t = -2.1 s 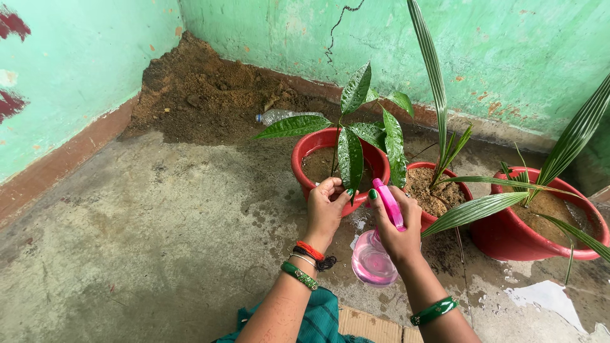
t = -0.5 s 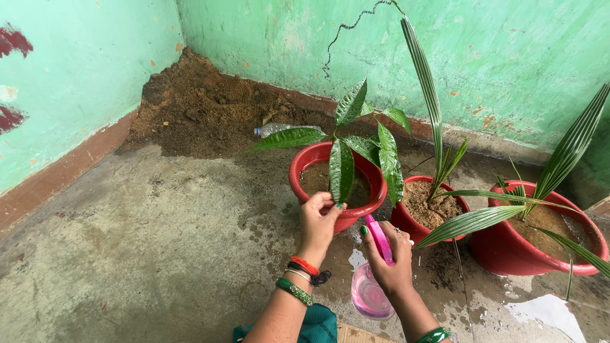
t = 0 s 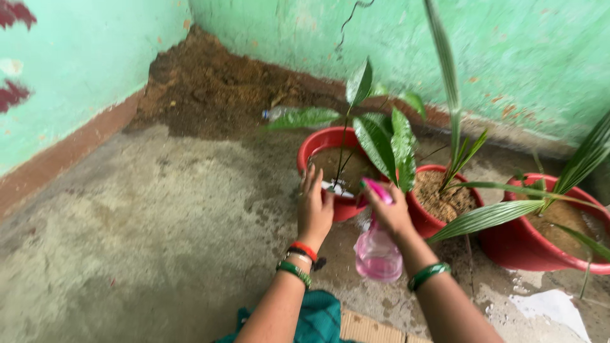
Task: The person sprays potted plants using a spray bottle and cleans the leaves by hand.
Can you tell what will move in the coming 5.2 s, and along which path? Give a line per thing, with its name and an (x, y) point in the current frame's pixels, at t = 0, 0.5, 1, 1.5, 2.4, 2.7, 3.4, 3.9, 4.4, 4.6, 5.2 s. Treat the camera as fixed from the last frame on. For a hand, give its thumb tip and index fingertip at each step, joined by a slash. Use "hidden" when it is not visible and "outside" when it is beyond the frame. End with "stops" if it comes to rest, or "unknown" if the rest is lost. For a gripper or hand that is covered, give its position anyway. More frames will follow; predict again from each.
pink spray bottle: (378, 240) (380, 234) (380, 231) (377, 229) (377, 230) (375, 231) (402, 275) (498, 300) (453, 250) (451, 259) (447, 260)
left hand: (323, 188)/(321, 173) (328, 197)/(312, 176) (330, 197)/(315, 175) (331, 195)/(315, 175) (333, 195)/(317, 173) (332, 196)/(316, 174) (336, 196)/(320, 173) (422, 226)/(424, 210) (421, 209)/(414, 210) (421, 210)/(411, 204) (421, 213)/(403, 200)
right hand: (366, 190)/(376, 187) (369, 177)/(364, 180) (369, 175)/(369, 180) (366, 174)/(364, 180) (369, 174)/(366, 183) (369, 174)/(367, 184) (404, 214)/(394, 228) (527, 233)/(499, 243) (463, 189)/(455, 200) (459, 200)/(453, 213) (467, 203)/(452, 217)

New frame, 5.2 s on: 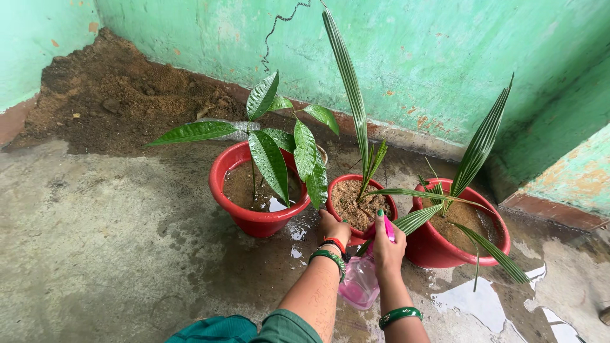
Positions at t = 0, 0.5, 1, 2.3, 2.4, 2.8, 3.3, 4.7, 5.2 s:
left hand: (344, 224)/(328, 212) (345, 225)/(322, 210) (342, 223)/(328, 205) (348, 230)/(347, 217) (347, 230)/(347, 217) (343, 231)/(346, 218) (343, 234)/(346, 218) stops

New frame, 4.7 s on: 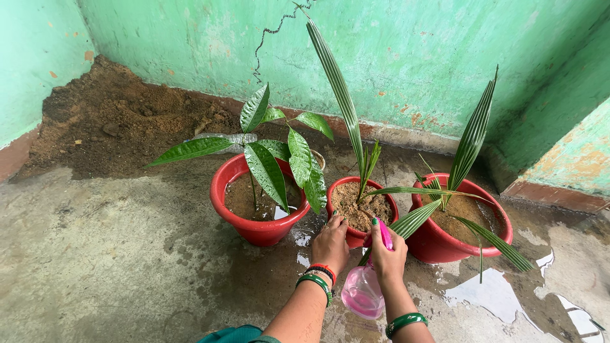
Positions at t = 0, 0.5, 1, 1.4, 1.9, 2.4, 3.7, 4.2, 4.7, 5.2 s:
pink spray bottle: (366, 280) (366, 281) (366, 280) (367, 280) (367, 281) (367, 278) (459, 303) (465, 280) (461, 273) (462, 268)
left hand: (341, 239)/(344, 219) (341, 239)/(345, 219) (341, 237)/(345, 219) (341, 239)/(345, 220) (341, 239)/(344, 219) (340, 239)/(344, 219) (373, 280)/(377, 268) (433, 289)/(437, 281) (439, 248)/(442, 224) (439, 243)/(437, 226)
right hand: (374, 224)/(368, 237) (373, 223)/(367, 238) (372, 223)/(366, 236) (373, 222)/(367, 236) (373, 223)/(368, 238) (375, 223)/(370, 233) (486, 246)/(471, 251) (479, 227)/(467, 237) (475, 221)/(467, 227) (475, 216)/(466, 222)

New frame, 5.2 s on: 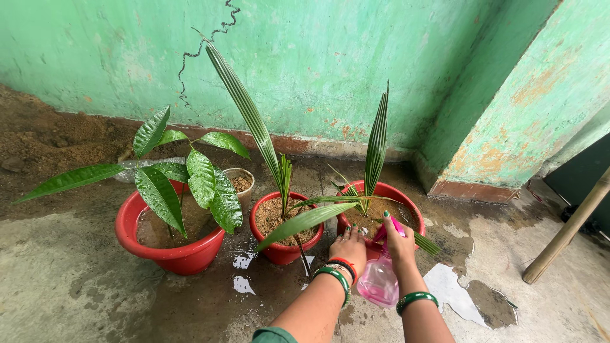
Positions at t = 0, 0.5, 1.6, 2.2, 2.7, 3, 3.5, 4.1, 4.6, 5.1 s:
left hand: (360, 247)/(359, 230) (364, 253)/(360, 230) stops

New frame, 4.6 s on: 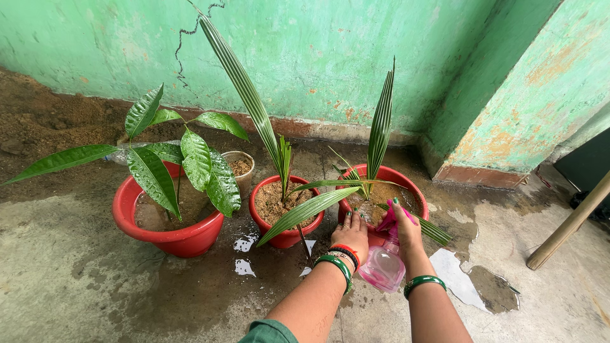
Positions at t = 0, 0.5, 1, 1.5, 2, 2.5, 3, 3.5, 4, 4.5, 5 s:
pink spray bottle: (385, 256) (385, 257) (384, 257) (384, 256) (383, 255) (384, 256) (385, 257) (384, 257) (383, 258) (374, 272) (313, 337)
left hand: (362, 244)/(361, 215) (362, 244)/(361, 215) (361, 244)/(362, 215) (362, 245)/(361, 215) (364, 245)/(361, 215) (361, 245)/(362, 216) (363, 245)/(362, 215) (363, 246)/(362, 216) (362, 247)/(361, 218) (289, 210)/(274, 199) (309, 256)/(314, 248)
right hand: (397, 204)/(388, 209) (397, 204)/(389, 208) (396, 204)/(388, 206) (396, 204)/(388, 208) (397, 203)/(388, 210) (397, 204)/(388, 208) (398, 204)/(389, 209) (397, 205)/(389, 209) (396, 205)/(388, 209) (382, 217)/(375, 228) (317, 280)/(316, 288)

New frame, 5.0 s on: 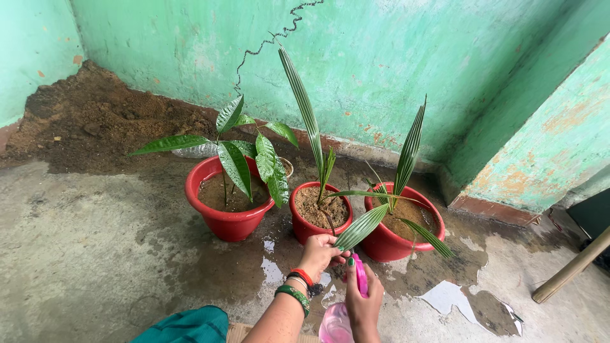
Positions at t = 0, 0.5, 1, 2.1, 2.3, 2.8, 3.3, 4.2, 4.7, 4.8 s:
pink spray bottle: (343, 310) (350, 320) (356, 315) (370, 291) (371, 288) (373, 277) (370, 279) (339, 317) stops
left hand: (339, 250)/(343, 244) (345, 264)/(348, 257) (347, 266)/(350, 262) (364, 240)/(366, 225) (359, 245)/(365, 234) (353, 248)/(358, 232) (350, 249)/(355, 232) (335, 264)/(339, 253) stops
right hand: (350, 265)/(347, 272) (360, 270)/(357, 278) (370, 264)/(367, 272) (384, 243)/(381, 245) (385, 239)/(379, 246) (390, 230)/(384, 240) (385, 233)/(384, 239) (344, 279)/(339, 284) stops

